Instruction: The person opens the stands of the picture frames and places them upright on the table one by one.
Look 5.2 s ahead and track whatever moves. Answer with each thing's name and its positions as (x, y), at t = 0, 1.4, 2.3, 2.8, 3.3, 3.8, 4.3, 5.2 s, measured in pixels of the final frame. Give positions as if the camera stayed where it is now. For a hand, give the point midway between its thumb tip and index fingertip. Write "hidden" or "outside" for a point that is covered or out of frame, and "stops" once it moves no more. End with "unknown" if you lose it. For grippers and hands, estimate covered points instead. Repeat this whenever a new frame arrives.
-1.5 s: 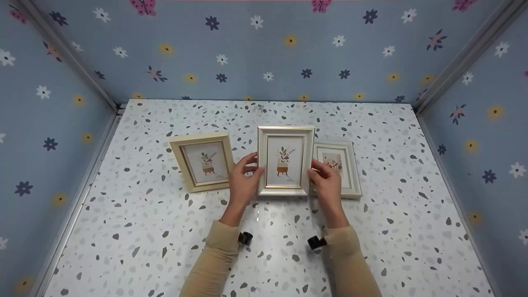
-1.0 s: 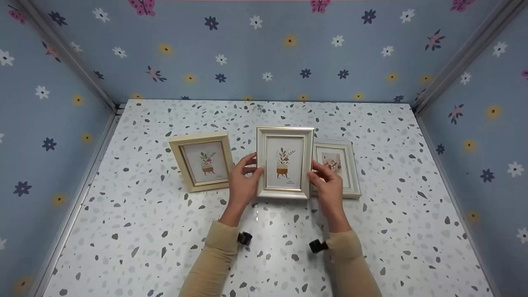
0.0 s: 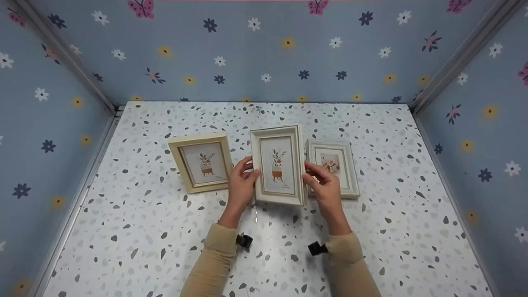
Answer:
silver picture frame with potted plant print: (277, 165) (274, 171) (274, 174) (274, 175) (275, 176) (280, 175) stops
left hand: (250, 159) (259, 162) (262, 163) (260, 163) (260, 165) (260, 166) (260, 166) (255, 166)
right hand: (298, 166) (283, 175) (276, 180) (278, 180) (286, 178) (291, 175) (294, 173) (307, 168)

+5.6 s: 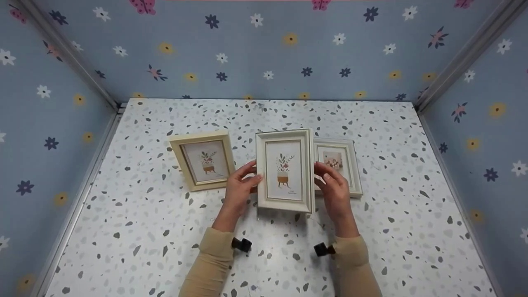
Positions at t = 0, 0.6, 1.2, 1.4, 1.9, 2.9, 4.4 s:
silver picture frame with potted plant print: (284, 171) (284, 169) (286, 167) (285, 164) (285, 159) (280, 147) (277, 156)
left hand: (254, 164) (254, 164) (254, 161) (254, 160) (254, 155) (251, 145) (246, 154)
right hand: (314, 165) (312, 165) (307, 164) (306, 162) (304, 158) (299, 148) (296, 157)

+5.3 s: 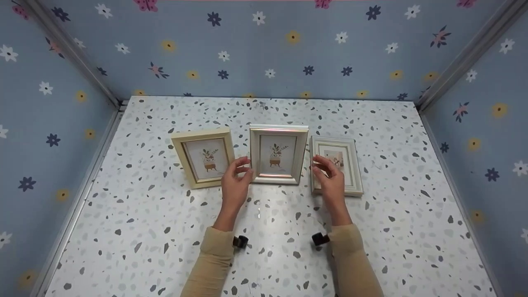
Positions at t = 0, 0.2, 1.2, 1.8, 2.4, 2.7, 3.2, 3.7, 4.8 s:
left hand: (244, 160) (244, 161) (274, 168) (292, 171) (302, 172) (307, 172) (312, 170) stops
right hand: (308, 158) (311, 159) (338, 166) (357, 165) (359, 164) (357, 164) stops

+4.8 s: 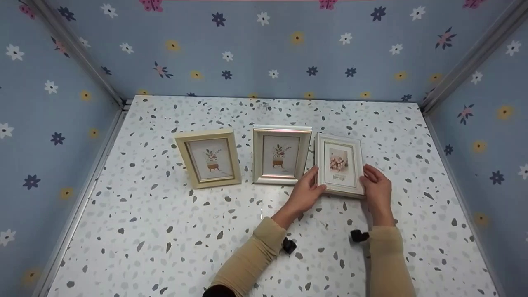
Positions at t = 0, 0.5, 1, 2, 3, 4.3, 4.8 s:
silver picture frame with pink flower print: (340, 165) (343, 163) (347, 163) (355, 165) (358, 168) (366, 176) (366, 182)
right hand: (358, 166) (359, 167) (362, 168) (367, 167) (368, 169) (367, 173) (363, 174)

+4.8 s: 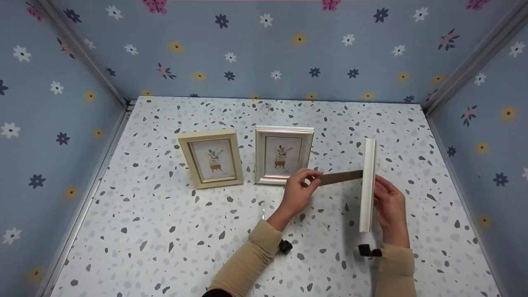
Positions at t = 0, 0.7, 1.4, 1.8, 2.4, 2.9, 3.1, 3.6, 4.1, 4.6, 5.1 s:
silver picture frame with pink flower print: (368, 183) (366, 177) (364, 176) (360, 174) (360, 175) (357, 173) (357, 173) (359, 168) (360, 162) stops
left hand: (316, 173) (310, 170) (315, 170) (321, 173) (328, 176) (324, 173) (322, 172) (324, 166) (328, 163) stops
right hand: (365, 175) (367, 176) (368, 176) (368, 174) (372, 175) (373, 175) (372, 174) (373, 172) (375, 165) stops

